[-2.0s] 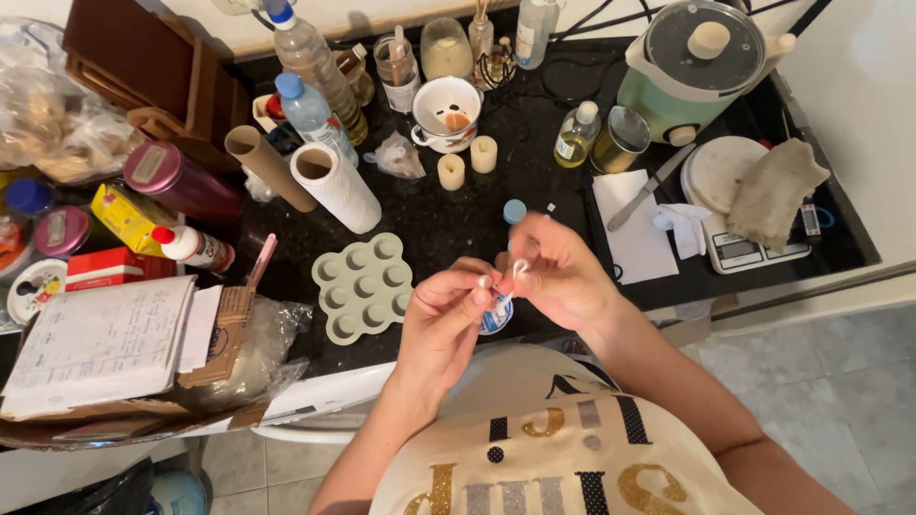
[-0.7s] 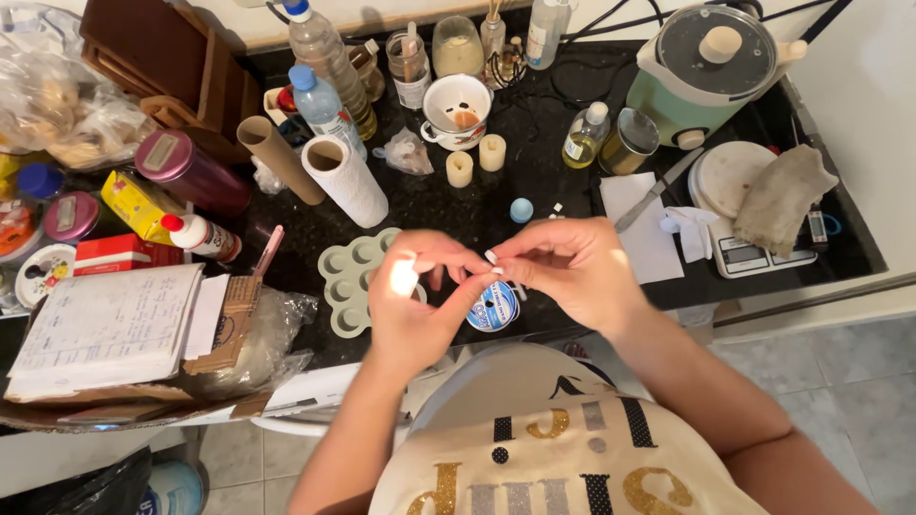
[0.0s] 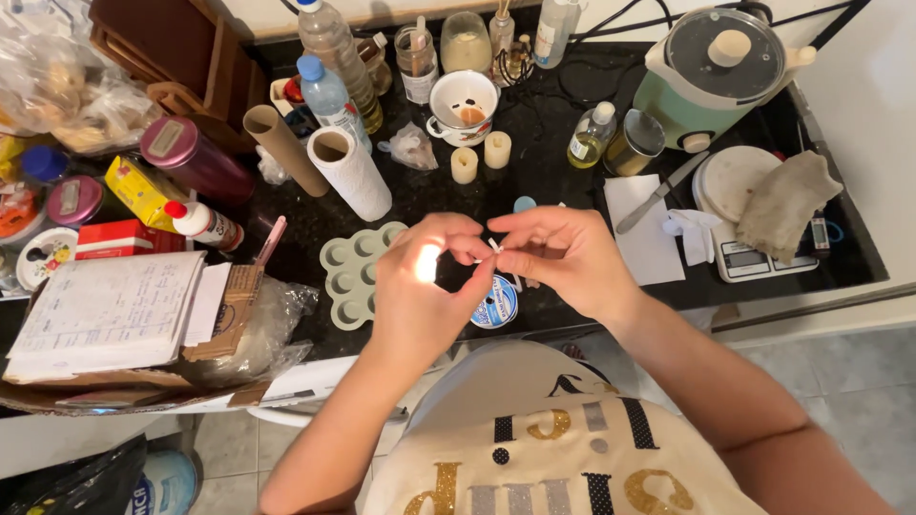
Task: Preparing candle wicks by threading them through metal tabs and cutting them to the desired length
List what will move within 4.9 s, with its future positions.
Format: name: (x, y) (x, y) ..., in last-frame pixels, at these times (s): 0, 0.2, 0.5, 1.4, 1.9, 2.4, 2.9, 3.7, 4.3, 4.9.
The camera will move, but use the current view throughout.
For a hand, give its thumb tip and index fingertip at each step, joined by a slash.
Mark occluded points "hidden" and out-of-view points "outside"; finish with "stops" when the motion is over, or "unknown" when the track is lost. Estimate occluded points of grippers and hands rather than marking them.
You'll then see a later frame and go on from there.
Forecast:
thin white ribbon: (494, 252) (495, 252) (500, 259) (506, 282) (508, 291) (518, 291) (512, 287) (529, 284) (505, 260) (509, 261)
left hand: (491, 255)/(478, 237) (494, 250)/(485, 246) (496, 257)/(493, 263) (504, 284)/(498, 286) (498, 279)/(514, 289) (517, 301)/(516, 292) (508, 290)/(516, 289) (528, 277)/(521, 275) (491, 253)/(498, 255) (498, 261)/(501, 261)
right hand: (497, 261)/(494, 238) (501, 259)/(502, 243) (499, 262)/(501, 252) (509, 277)/(514, 283) (519, 271)/(519, 292) (518, 277)/(527, 284) (522, 281)/(523, 285) (528, 279)/(538, 278) (510, 259)/(515, 264) (515, 262)/(523, 267)

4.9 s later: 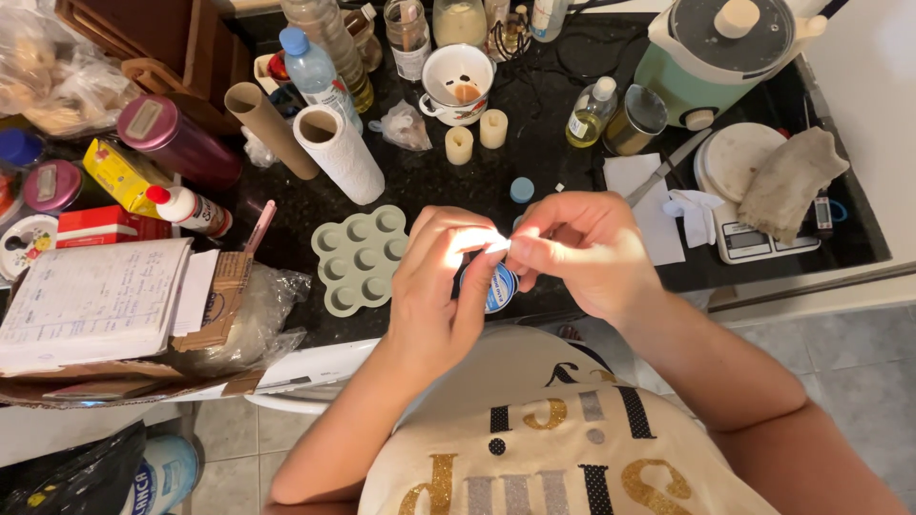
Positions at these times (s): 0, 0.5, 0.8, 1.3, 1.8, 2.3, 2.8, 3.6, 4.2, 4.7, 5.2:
left hand: (493, 248)/(496, 247) (499, 246)/(499, 246) (501, 247)/(498, 247) (470, 245)/(477, 248) (498, 250)/(488, 241) (493, 249)/(488, 243) (491, 255)/(487, 256) (495, 267)/(490, 243) (493, 253)/(492, 253) (493, 254)/(485, 246) (493, 247)/(487, 244)
right hand: (511, 247)/(519, 252) (512, 249)/(527, 255) (511, 249)/(524, 255) (522, 228)/(518, 236) (519, 247)/(504, 221) (499, 249)/(508, 238) (509, 240)/(523, 242) (500, 260)/(514, 266) (512, 242)/(522, 255) (511, 246)/(517, 253) (511, 250)/(512, 233)

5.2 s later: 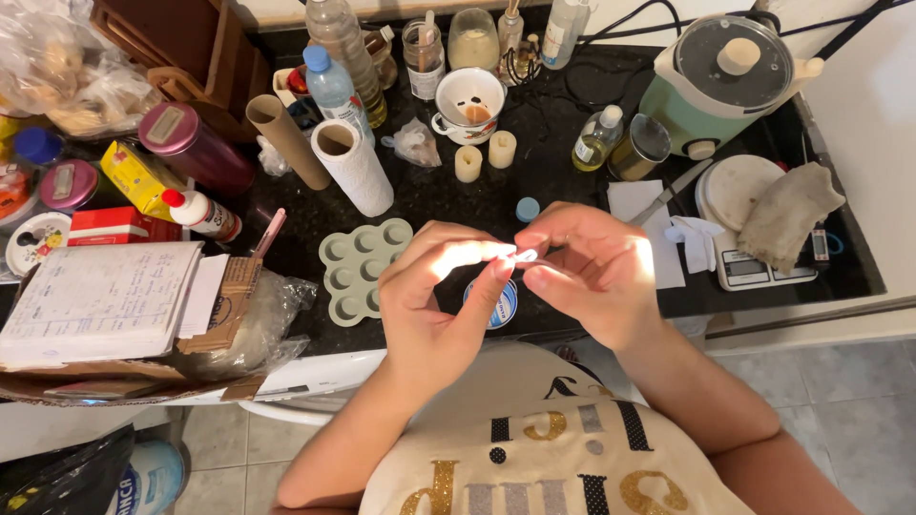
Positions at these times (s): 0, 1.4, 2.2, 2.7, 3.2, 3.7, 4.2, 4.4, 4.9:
thin white ribbon: (521, 257) (504, 224) (535, 246) (502, 207) (499, 210) (503, 217) (507, 220) (518, 228) (508, 247)
left hand: (506, 261)/(501, 258) (500, 256)/(488, 233) (527, 264)/(535, 249) (504, 214)/(508, 210) (498, 216)/(501, 215) (490, 220)/(497, 223) (505, 227)/(502, 224) (495, 231)/(509, 233) (496, 247)/(498, 253)
right hand: (521, 265)/(522, 249) (496, 243)/(500, 251) (525, 251)/(534, 260) (496, 223)/(508, 230) (510, 220)/(515, 238) (517, 235)/(527, 241) (528, 212)/(527, 208) (536, 221)/(544, 229) (524, 254)/(522, 244)

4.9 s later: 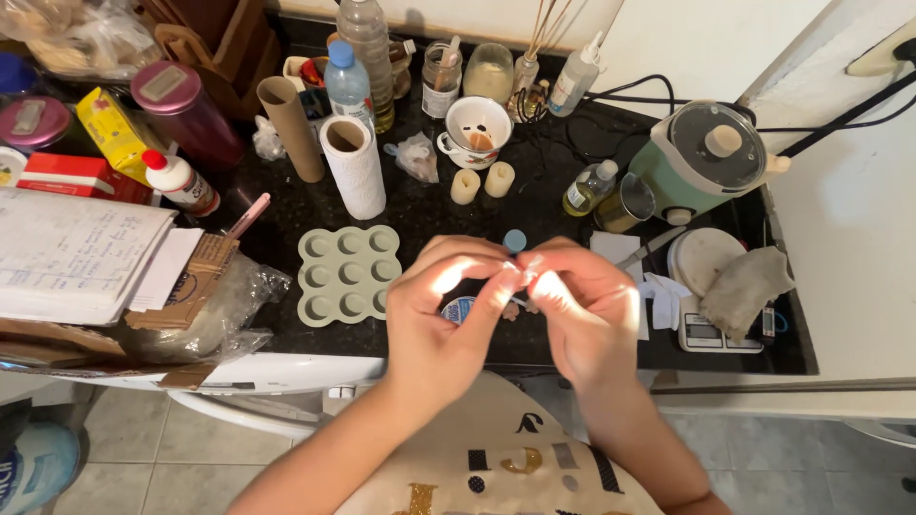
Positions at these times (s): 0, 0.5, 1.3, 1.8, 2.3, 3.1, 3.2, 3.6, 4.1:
thin white ribbon: (518, 272) (530, 266) (540, 316) (531, 316) (532, 321) (521, 321) (522, 325) (512, 326) (514, 330)
left hand: (513, 270)/(513, 275) (523, 283)/(520, 285) (538, 336)/(532, 321) (534, 334)/(532, 332) (530, 337)/(532, 332) (525, 343)/(516, 310) (531, 340)/(524, 316) (528, 333)/(520, 320) (523, 331)/(516, 320)
right hand: (528, 281)/(528, 271) (527, 275)/(528, 280) (546, 314)/(548, 317) (526, 323)/(527, 321) (530, 315)/(531, 326) (523, 326)/(519, 323) (523, 327)/(518, 323) (522, 332)/(520, 326) (522, 339)/(524, 336)

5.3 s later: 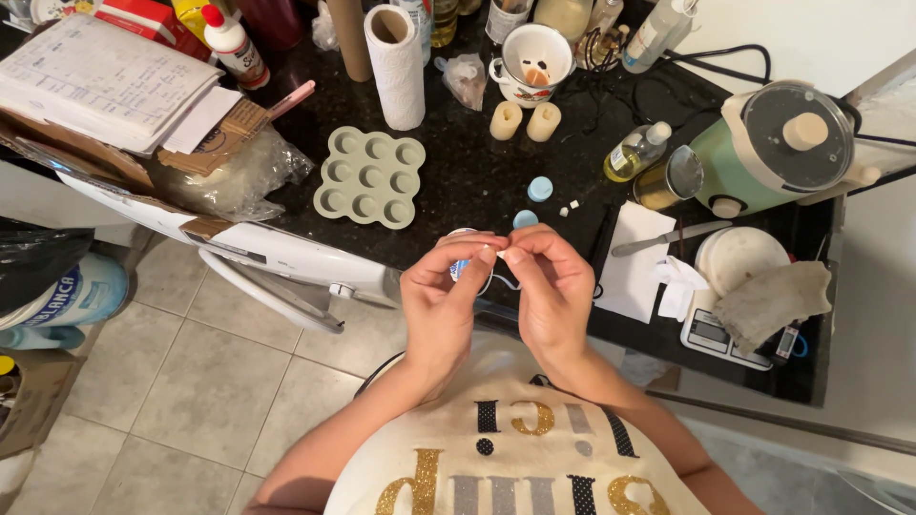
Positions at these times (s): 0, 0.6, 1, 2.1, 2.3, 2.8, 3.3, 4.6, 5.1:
thin white ribbon: (498, 255) (482, 252) (476, 267) (442, 281) (459, 290) (441, 290) (438, 274) (436, 270) (424, 282)
black wick trimmer scissors: (601, 255) (601, 255) (601, 255) (601, 255) (601, 255) (634, 270) (517, 340) (491, 245) (473, 233)
left hand: (497, 250)/(499, 251) (445, 228)/(474, 221) (472, 275)/(469, 266) (444, 276)/(443, 271) (455, 282)/(452, 272) (437, 278)/(439, 276) (434, 268)/(428, 275) (432, 273)/(428, 276) (420, 280)/(419, 283)
right hand: (510, 246)/(512, 260) (481, 264)/(490, 257) (472, 278)/(480, 273) (609, 291)/(613, 282) (574, 288)/(592, 279) (630, 320)/(635, 315) (558, 381)/(539, 358) (444, 284)/(472, 257) (451, 279)/(465, 269)

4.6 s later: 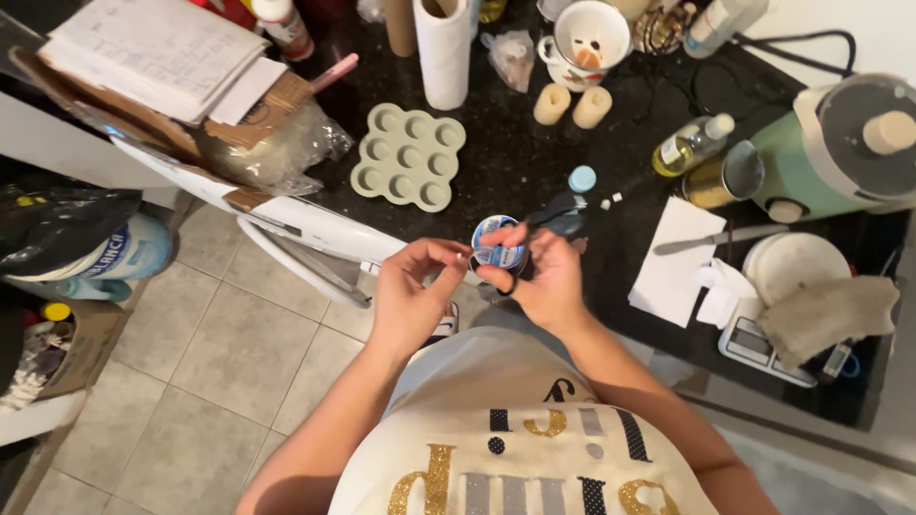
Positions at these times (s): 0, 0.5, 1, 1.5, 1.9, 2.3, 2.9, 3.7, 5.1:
thin white ribbon: (469, 260) (457, 273) (483, 294) (468, 265) (482, 270) (489, 283) (487, 275) (479, 274) (474, 200)
black wick trimmer scissors: (530, 240) (513, 226) (565, 189) (569, 323) (557, 327) (559, 319) (548, 320) (544, 323) (543, 304)
left hand: (466, 263)/(461, 266) (453, 270)/(452, 273) (481, 271)/(480, 274) (468, 261)/(463, 268) (479, 265)/(473, 271) (487, 277)/(482, 279) (483, 272)/(480, 277) (478, 266)/(474, 271) (473, 204)/(475, 213)
right hand: (477, 275)/(507, 249) (485, 271)/(500, 261) (563, 252)/(572, 234) (610, 366)/(579, 360) (599, 372)/(570, 370) (605, 363)/(569, 360) (589, 365)/(560, 359) (572, 366)/(565, 367) (594, 347)/(582, 333)

